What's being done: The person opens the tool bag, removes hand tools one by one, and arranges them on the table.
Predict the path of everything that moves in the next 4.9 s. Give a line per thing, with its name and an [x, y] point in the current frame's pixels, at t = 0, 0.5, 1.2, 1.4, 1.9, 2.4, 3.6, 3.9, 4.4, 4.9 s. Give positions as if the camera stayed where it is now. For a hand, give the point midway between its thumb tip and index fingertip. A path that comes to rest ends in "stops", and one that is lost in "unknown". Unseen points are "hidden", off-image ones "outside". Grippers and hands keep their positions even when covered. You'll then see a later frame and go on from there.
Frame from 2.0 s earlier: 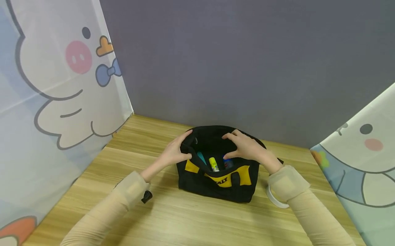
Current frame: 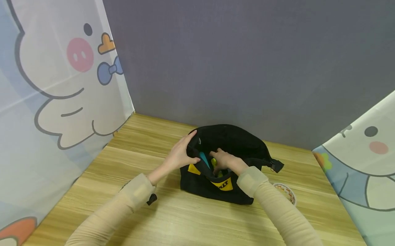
yellow glue stick: [214, 164] [214, 165] [214, 165] [214, 164] [215, 162] [216, 157] [224, 150] [228, 148] [234, 145] [242, 145]
right hand: [210, 167] [211, 170] [212, 168] [211, 167] [211, 163] [211, 154] [221, 146] [224, 144] [231, 142] [240, 141]

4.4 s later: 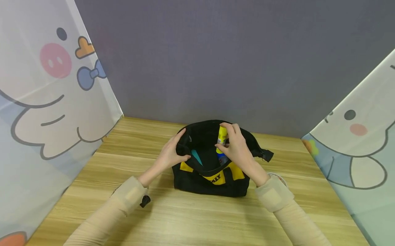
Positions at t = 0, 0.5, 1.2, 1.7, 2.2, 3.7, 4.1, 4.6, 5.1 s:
yellow glue stick: [222, 139] [229, 138] [244, 137] [256, 136] [270, 138] [295, 155] [300, 162] [303, 170] [303, 176]
right hand: [219, 136] [227, 135] [243, 132] [257, 132] [271, 134] [298, 151] [304, 159] [308, 168] [308, 174]

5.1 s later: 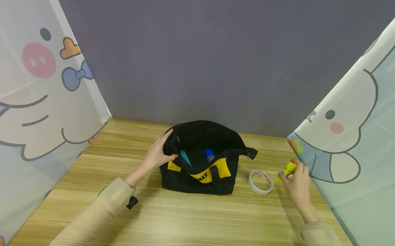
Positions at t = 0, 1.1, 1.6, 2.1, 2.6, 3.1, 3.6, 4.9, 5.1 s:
yellow glue stick: [286, 172] [283, 176] [283, 177] [282, 177] stops
right hand: [291, 171] [288, 175] [288, 176] [288, 177] [288, 177] [292, 174] [284, 167] [244, 153] [235, 149]

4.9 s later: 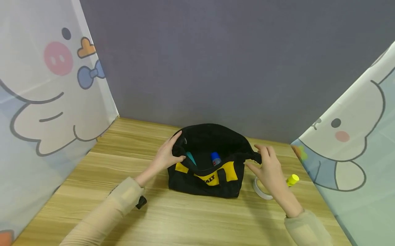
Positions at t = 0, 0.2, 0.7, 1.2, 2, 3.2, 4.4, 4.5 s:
right hand: [253, 157] [244, 153] [225, 146] [215, 146] [211, 149] [211, 156] [211, 163] [212, 165]

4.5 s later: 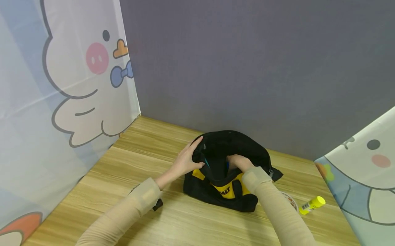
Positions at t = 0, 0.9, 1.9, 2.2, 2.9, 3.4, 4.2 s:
blue-capped glue bottle: [228, 167] [228, 168] [227, 168] [227, 167] [228, 164] [229, 162] [231, 155]
right hand: [230, 173] [228, 169] [225, 169] [224, 167] [223, 159] [225, 154] [227, 147]

